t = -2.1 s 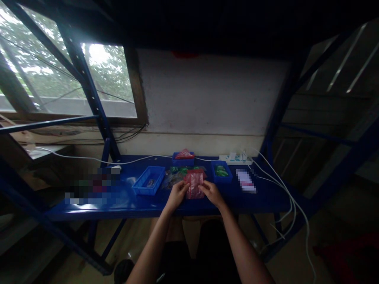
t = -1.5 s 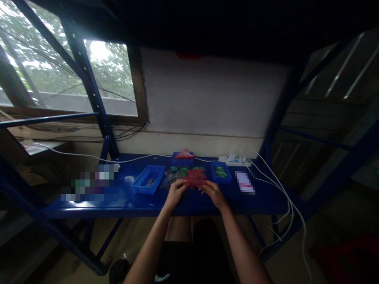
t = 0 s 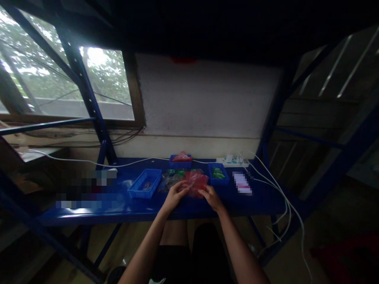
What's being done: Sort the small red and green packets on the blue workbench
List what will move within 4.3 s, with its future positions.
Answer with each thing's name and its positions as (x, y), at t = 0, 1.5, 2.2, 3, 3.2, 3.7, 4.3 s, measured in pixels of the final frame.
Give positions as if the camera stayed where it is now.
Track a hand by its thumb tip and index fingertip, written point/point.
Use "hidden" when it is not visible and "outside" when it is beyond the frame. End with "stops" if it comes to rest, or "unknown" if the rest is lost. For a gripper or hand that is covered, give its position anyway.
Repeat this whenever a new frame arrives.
red plastic packet: (196, 185) (193, 175) (195, 188) (194, 193) (195, 192) (194, 191) (195, 180)
left hand: (190, 189)/(191, 184) (189, 171)/(192, 171) (194, 188)/(192, 191) (193, 187)/(191, 193) (193, 187)/(192, 191) (192, 187)/(191, 189) (185, 181)/(187, 190)

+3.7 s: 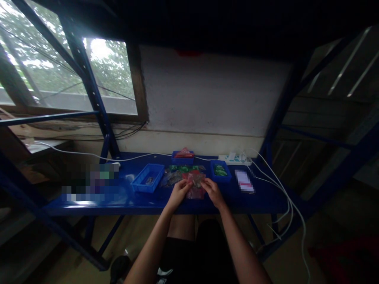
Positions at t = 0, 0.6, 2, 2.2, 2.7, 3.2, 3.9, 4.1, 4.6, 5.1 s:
red plastic packet: (196, 187) (197, 176) (188, 154) (187, 153) (186, 154) (190, 154) (184, 153) stops
red plastic packet: hidden hidden (198, 176) (196, 177) (194, 178) (193, 179) (196, 184) stops
left hand: (194, 183)/(193, 185) (187, 177)/(189, 185) (181, 158)/(186, 154) (180, 158)/(183, 155) (181, 162)/(183, 156) (186, 160)/(190, 152) (192, 182)/(192, 183) (191, 184)/(190, 190) (192, 184)/(189, 191) (191, 186)/(190, 185)
right hand: (201, 182)/(199, 182) (205, 183)/(201, 181) (200, 184)/(198, 184) (198, 185)/(196, 183) (193, 187)/(192, 176) (198, 181)/(193, 179) (202, 181)/(200, 180) (200, 182)/(199, 181) (200, 182)/(199, 184) (201, 182)/(202, 186)

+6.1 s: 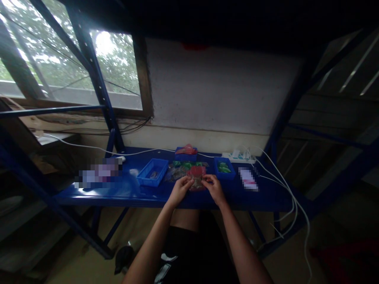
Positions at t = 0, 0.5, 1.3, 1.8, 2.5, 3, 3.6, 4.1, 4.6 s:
red plastic packet: (197, 180) (201, 182) (198, 179) (199, 176) (198, 181) (199, 182) (198, 183) (201, 182) (195, 138)
right hand: (202, 180)/(202, 178) (200, 183)/(198, 182) (202, 180)/(202, 179) (204, 178)/(204, 181) (202, 180)/(204, 180) (202, 180)/(205, 180) (199, 182)/(197, 179) (202, 183)/(200, 184) (198, 141)/(194, 138)

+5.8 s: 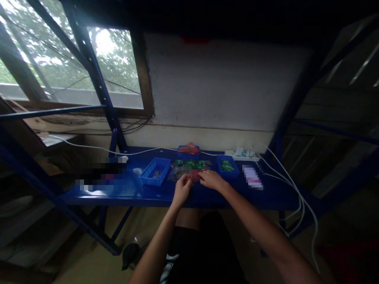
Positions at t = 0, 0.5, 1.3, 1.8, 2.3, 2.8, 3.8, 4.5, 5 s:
red plastic packet: (195, 176) (202, 179) (203, 180) (203, 181) (202, 180) stops
left hand: (193, 179)/(194, 179) (198, 181)/(196, 173) (201, 182)/(198, 177) (199, 179)/(199, 183) (197, 178)/(197, 183) (196, 178)/(195, 180) (196, 179)/(195, 180) (199, 182)/(202, 182) (195, 179)/(194, 180)

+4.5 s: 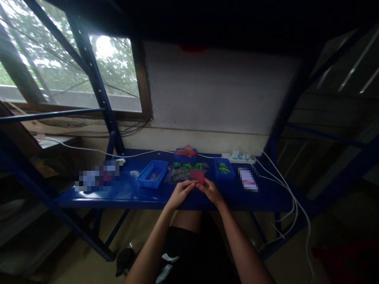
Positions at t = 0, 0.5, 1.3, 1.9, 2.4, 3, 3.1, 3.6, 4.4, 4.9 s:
red plastic packet: (197, 177) (197, 180) (183, 153) (184, 150) stops
small clear packet: hidden hidden hidden (190, 174) (192, 173) (195, 184) stops
left hand: (195, 183)/(198, 183) (191, 180)/(191, 182) (183, 186)/(186, 186) (183, 186)/(185, 186) (183, 186)/(185, 187) (193, 184)/(194, 182) (192, 184)/(193, 185) (192, 182)/(192, 184) stops
right hand: (196, 184)/(194, 181) (199, 183)/(197, 180) (184, 157)/(184, 159) (185, 159)/(184, 156) (196, 176)/(191, 175) (198, 184)/(196, 179) (198, 184)/(196, 179) (195, 185)/(196, 185) (199, 178)/(196, 182) (197, 183)/(196, 182)

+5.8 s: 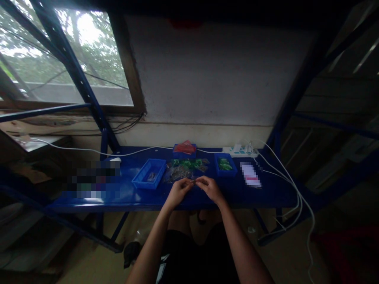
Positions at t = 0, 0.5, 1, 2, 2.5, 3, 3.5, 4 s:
small clear packet: (194, 181) (194, 183) (194, 180) (152, 172) (151, 175) stops
small clear packet: hidden hidden hidden (171, 178) (172, 176) (196, 179) (195, 179) (200, 182)
left hand: (194, 184)/(194, 185) (193, 184)/(195, 184) (194, 183)/(196, 184) (155, 166)/(154, 162) (168, 177)/(169, 181) (191, 177)/(193, 175) (197, 179)/(196, 184) (202, 185)/(200, 188)
right hand: (196, 183)/(195, 182) (194, 184)/(193, 181) (196, 182)/(193, 181) (198, 179)/(197, 179) (198, 179)/(196, 180) (198, 179)/(196, 181) (197, 182)/(198, 186) (201, 182)/(203, 186)

